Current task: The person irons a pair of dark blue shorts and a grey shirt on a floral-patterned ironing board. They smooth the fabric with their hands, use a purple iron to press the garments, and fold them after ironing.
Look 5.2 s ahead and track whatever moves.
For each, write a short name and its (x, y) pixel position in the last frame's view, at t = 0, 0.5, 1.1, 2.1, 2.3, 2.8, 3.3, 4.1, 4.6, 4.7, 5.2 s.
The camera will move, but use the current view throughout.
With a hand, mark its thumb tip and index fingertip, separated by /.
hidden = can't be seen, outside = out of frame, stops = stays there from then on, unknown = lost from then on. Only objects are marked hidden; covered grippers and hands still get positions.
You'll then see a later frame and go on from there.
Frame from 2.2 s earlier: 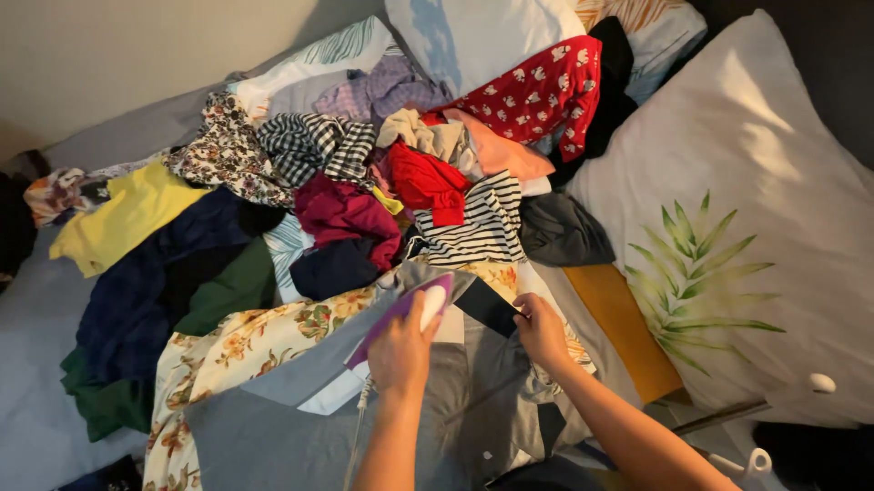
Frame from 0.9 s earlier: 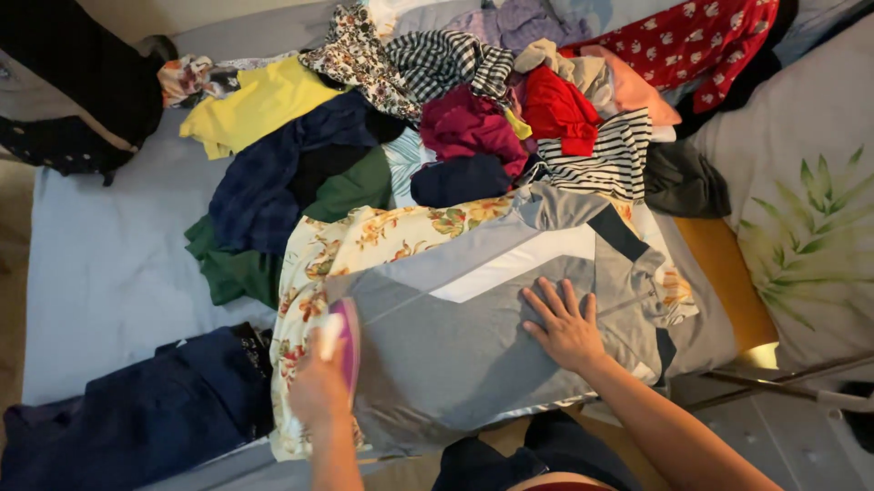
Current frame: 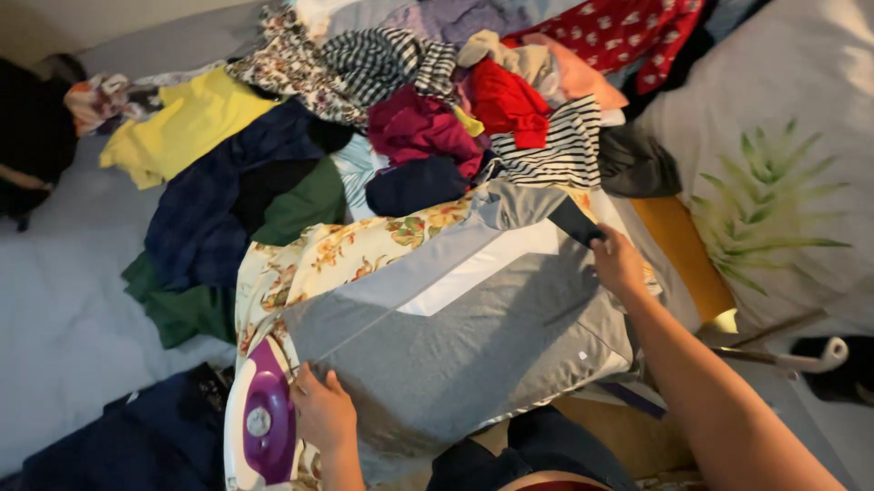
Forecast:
grey shirt with white panels: (451, 327) (459, 333) (482, 326) (498, 270) (494, 278) (505, 269) (498, 278) (503, 273) (502, 279) (502, 280) (488, 282)
left hand: (331, 374)/(302, 366) (331, 389)/(313, 410) (302, 386)/(294, 390) (316, 291)/(313, 304) (318, 306)/(310, 320) (515, 301)/(511, 286) (573, 303)/(560, 290) (602, 334)/(600, 327) (519, 359)/(547, 334) (478, 345)/(507, 328) (380, 337)/(395, 313)
right hand: (594, 244)/(598, 226) (591, 244)/(598, 238) (641, 245)/(641, 250) (696, 325)/(704, 337) (687, 344)/(695, 355) (641, 320)/(652, 315) (619, 295)/(629, 276) (648, 349)/(644, 353) (652, 360)/(647, 367) (651, 359)/(647, 368) (660, 361)/(658, 372)

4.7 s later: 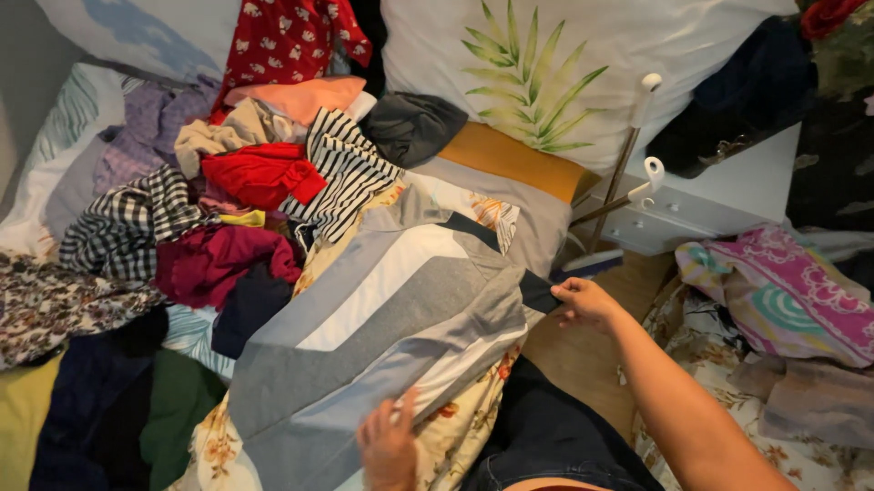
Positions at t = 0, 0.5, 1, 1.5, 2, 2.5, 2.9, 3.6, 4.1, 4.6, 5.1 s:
grey shirt with white panels: (382, 341) (378, 346) (387, 337) (389, 332) (387, 336) (381, 334) (391, 359) (404, 373) (406, 363) (397, 366) (399, 361)
left hand: (404, 424)/(413, 391) (328, 479)/(322, 447) (279, 457)/(266, 437) (342, 352)/(315, 332) (294, 340)/(264, 330) (252, 378)/(238, 365) (258, 461)/(253, 442) (276, 475)/(266, 451) (499, 340)/(475, 298) (462, 299)/(453, 288) (452, 303)/(429, 280)
right hand: (553, 288)/(557, 296) (561, 282)/(568, 290) (540, 252)/(546, 248) (490, 245)/(493, 240) (446, 220)/(455, 218) (408, 198)/(415, 198) (474, 220)/(476, 216) (529, 290)/(522, 283) (535, 286)/(527, 279) (507, 250)/(507, 252) (501, 222)/(503, 228)

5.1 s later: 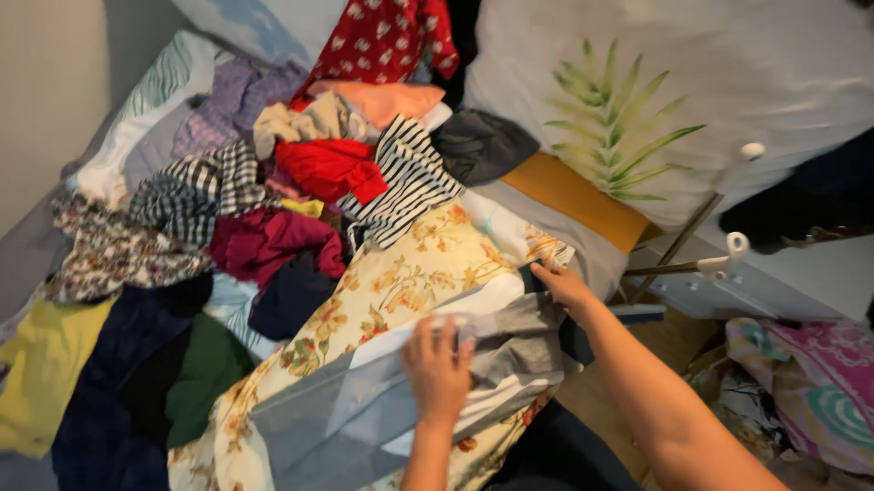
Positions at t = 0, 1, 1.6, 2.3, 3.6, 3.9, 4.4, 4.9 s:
grey shirt with white panels: (407, 385) (390, 401) (440, 379) (439, 381) (443, 371) (421, 373) (403, 389) (421, 377)
left hand: (470, 345)/(452, 317) (261, 446)/(255, 449) (406, 437)/(388, 404) (368, 408)/(337, 389) (376, 402)/(347, 398) (322, 404)/(304, 393) (377, 440)/(356, 384) (374, 411)/(350, 382)
right hand: (536, 264)/(537, 269) (440, 395)/(422, 363) (418, 389)/(413, 363) (439, 386)/(435, 345) (446, 390)/(437, 362) (426, 403)/(422, 371) (470, 375)/(441, 365) (470, 371)/(472, 330)

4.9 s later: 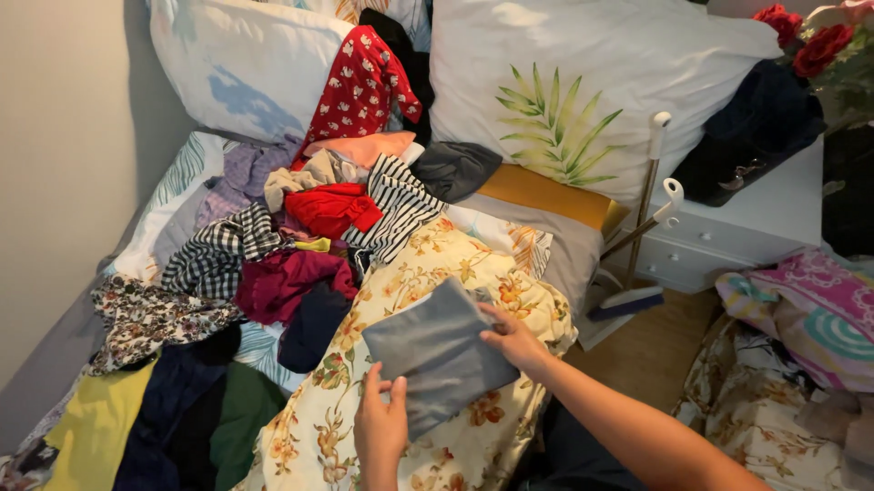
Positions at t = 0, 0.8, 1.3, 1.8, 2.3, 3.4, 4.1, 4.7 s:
purple and white iron: hidden hidden hidden outside outside (422, 356) (453, 402) (408, 414)
grey shirt with white panels: (440, 355) (442, 333) (462, 353) (450, 349) (436, 363) (466, 362) (457, 345) (459, 352)
left hand: (403, 381)/(378, 364) (440, 364)/(429, 345) (499, 459)/(501, 417) (409, 454)/(378, 426) outside (446, 364)/(439, 329) (461, 404)/(441, 373) (412, 420)/(392, 392)
right hand: (481, 337)/(475, 305) (486, 293)/(458, 307) (523, 312)/(504, 320) (475, 373)/(467, 341) (453, 440)/(425, 403) (511, 344)/(516, 332) (514, 340)/(512, 326) (512, 337)/(511, 325)

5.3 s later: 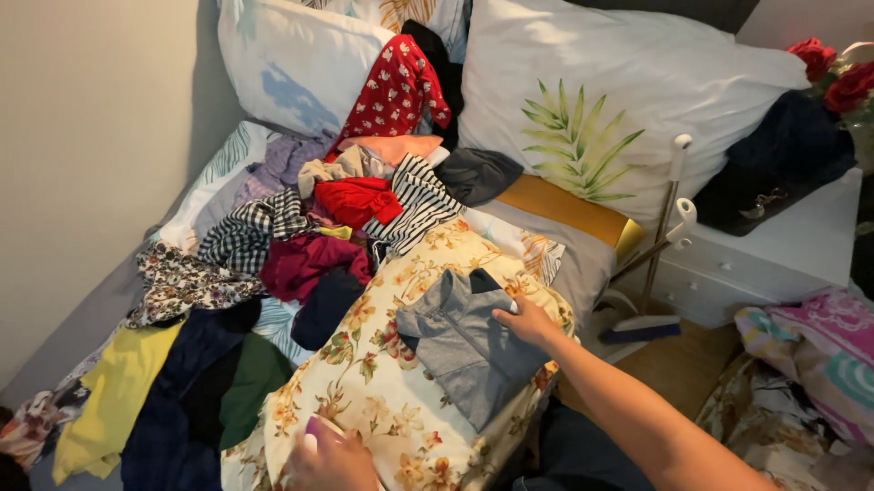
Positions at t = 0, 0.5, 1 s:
grey shirt with white panels: (471, 344) (471, 343) (506, 295)
left hand: (355, 432)/(325, 416) (450, 356)/(433, 362) (482, 288)/(471, 285)
right hand: (494, 313)/(505, 304) (505, 313)/(503, 308) (543, 260)/(533, 259)

